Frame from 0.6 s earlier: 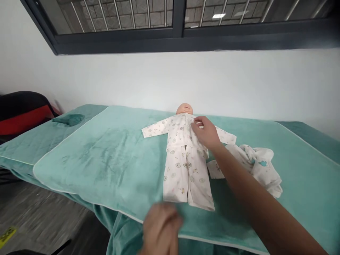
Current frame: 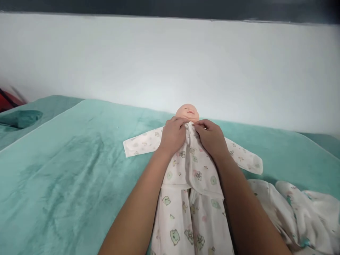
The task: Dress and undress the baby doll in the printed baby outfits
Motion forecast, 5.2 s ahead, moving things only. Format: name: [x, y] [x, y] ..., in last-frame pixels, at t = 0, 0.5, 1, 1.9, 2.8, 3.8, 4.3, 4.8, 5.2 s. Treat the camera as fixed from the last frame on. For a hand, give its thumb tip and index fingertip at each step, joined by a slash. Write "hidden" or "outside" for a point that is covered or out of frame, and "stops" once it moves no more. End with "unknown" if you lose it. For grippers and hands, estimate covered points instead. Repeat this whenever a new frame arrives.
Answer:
white printed baby shirt: [189, 154] [190, 156] [189, 154] [189, 157] [191, 161] stops
left hand: [181, 128]/[192, 124] [181, 127]/[193, 123] [184, 129]/[193, 126] [188, 135]/[195, 133] [197, 157]/[196, 154] [196, 155]/[196, 154] [195, 155]/[195, 154] [195, 156]/[194, 154] [196, 154]/[192, 154]
right hand: [197, 127]/[193, 128] [190, 128]/[193, 130] [201, 122]/[202, 125] [198, 125]/[197, 127] [200, 156]/[200, 153] [198, 156]/[201, 155] [197, 155]/[202, 156] [197, 155]/[201, 156] [201, 153]/[205, 157]

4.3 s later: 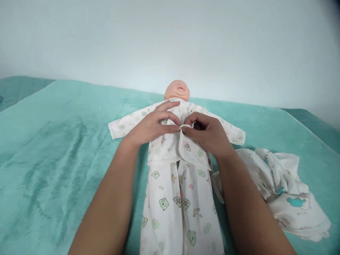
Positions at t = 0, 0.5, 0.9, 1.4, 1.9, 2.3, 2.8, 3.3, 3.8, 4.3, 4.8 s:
baby doll: [177, 140] [177, 140] [177, 140] [177, 140] [177, 140] [177, 140] [177, 140] [177, 140] [185, 132] [185, 134] [178, 129]
white printed baby shirt: [178, 137] [178, 137] [177, 136] [167, 132] [146, 131] [142, 131] [216, 140] [144, 139] [149, 137] [148, 139] [143, 136]
left hand: [181, 128]/[181, 128] [181, 129]/[180, 128] [181, 127]/[178, 128] [167, 108]/[160, 109] [129, 114]/[132, 106] [120, 120]/[128, 109] [151, 111]/[151, 109] [140, 113]/[143, 115] [130, 114]/[136, 117] [138, 122]/[135, 102] [128, 116]/[131, 114]
right hand: [183, 129]/[188, 130] [183, 128]/[187, 130] [187, 125]/[191, 129] [201, 118]/[207, 108] [220, 132]/[219, 129] [205, 133]/[206, 130] [229, 136]/[229, 131] [151, 116]/[149, 115] [163, 109]/[157, 105] [164, 107]/[158, 102] [191, 107]/[185, 103]

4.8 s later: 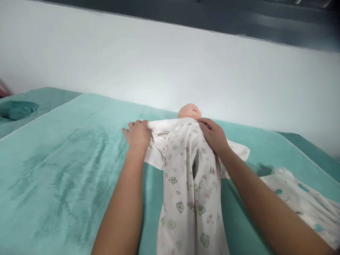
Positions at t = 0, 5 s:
left hand: [148, 129]/[149, 127] [182, 135]/[172, 126]
right hand: [202, 126]/[196, 122] [203, 147]/[203, 140]

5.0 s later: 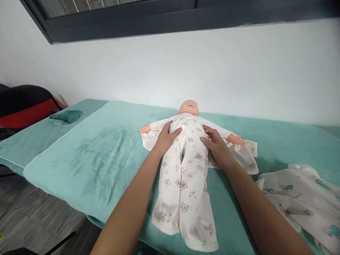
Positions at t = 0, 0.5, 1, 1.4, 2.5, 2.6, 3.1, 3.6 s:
white printed baby pants: [184, 181] [184, 183] [184, 185] [184, 189] [186, 187] [188, 188] [186, 187] [186, 194]
left hand: [181, 128]/[174, 121] [180, 133]/[174, 127] [176, 139]/[175, 141] [173, 153]/[172, 147] [169, 160]/[172, 149] [172, 162]/[173, 147] [167, 158]/[168, 154] [166, 178]/[166, 161]

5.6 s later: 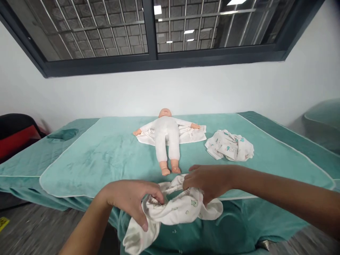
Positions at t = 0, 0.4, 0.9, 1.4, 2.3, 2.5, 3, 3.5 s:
baby doll: [167, 132] [167, 132] [167, 132] [167, 132] [167, 132] [167, 135] [159, 126] [127, 131]
white printed baby pants: [173, 208] [169, 172] [155, 158] [147, 150] [152, 160] [152, 166] stops
left hand: [153, 231]/[165, 206] [151, 156]/[147, 160] [132, 133]/[121, 140] [131, 123]/[123, 102] [147, 145]/[140, 141] [156, 138]/[154, 139] [149, 121]/[151, 124] unknown
right hand: [200, 206]/[189, 194] [175, 157]/[187, 156] [169, 133]/[181, 136] [131, 126]/[143, 118] [156, 126]/[155, 122] [166, 117]/[170, 114] [157, 112]/[162, 116] [130, 117]/[134, 116]

